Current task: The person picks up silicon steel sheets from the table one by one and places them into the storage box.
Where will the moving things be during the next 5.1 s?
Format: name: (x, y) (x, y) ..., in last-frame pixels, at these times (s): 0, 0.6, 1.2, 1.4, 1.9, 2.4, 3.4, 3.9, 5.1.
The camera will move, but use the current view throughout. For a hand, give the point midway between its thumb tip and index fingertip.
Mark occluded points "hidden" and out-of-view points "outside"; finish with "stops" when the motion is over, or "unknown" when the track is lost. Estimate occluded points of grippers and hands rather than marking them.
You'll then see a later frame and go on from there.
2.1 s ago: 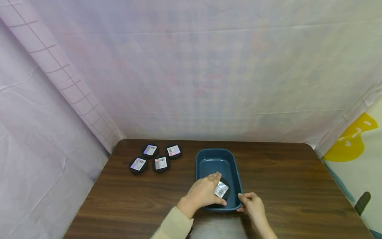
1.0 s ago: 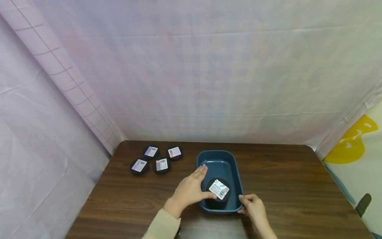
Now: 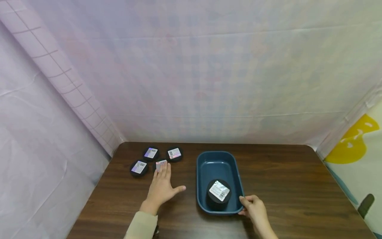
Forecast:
left hand: (176, 174) (166, 172) (164, 169) (164, 167) (162, 165) (162, 165) (162, 168) stops
right hand: (239, 198) (239, 198) (239, 200) (239, 200) (240, 202) (240, 204) stops

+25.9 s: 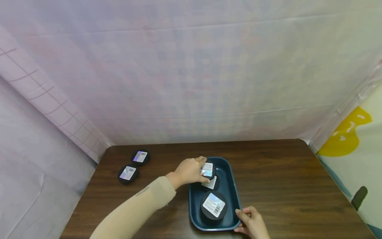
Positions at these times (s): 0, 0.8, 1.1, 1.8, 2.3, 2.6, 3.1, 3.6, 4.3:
black round silicon steel sheet with label: (207, 169) (211, 178) stops
left hand: (206, 169) (211, 177) (211, 177) (210, 177) (211, 178) stops

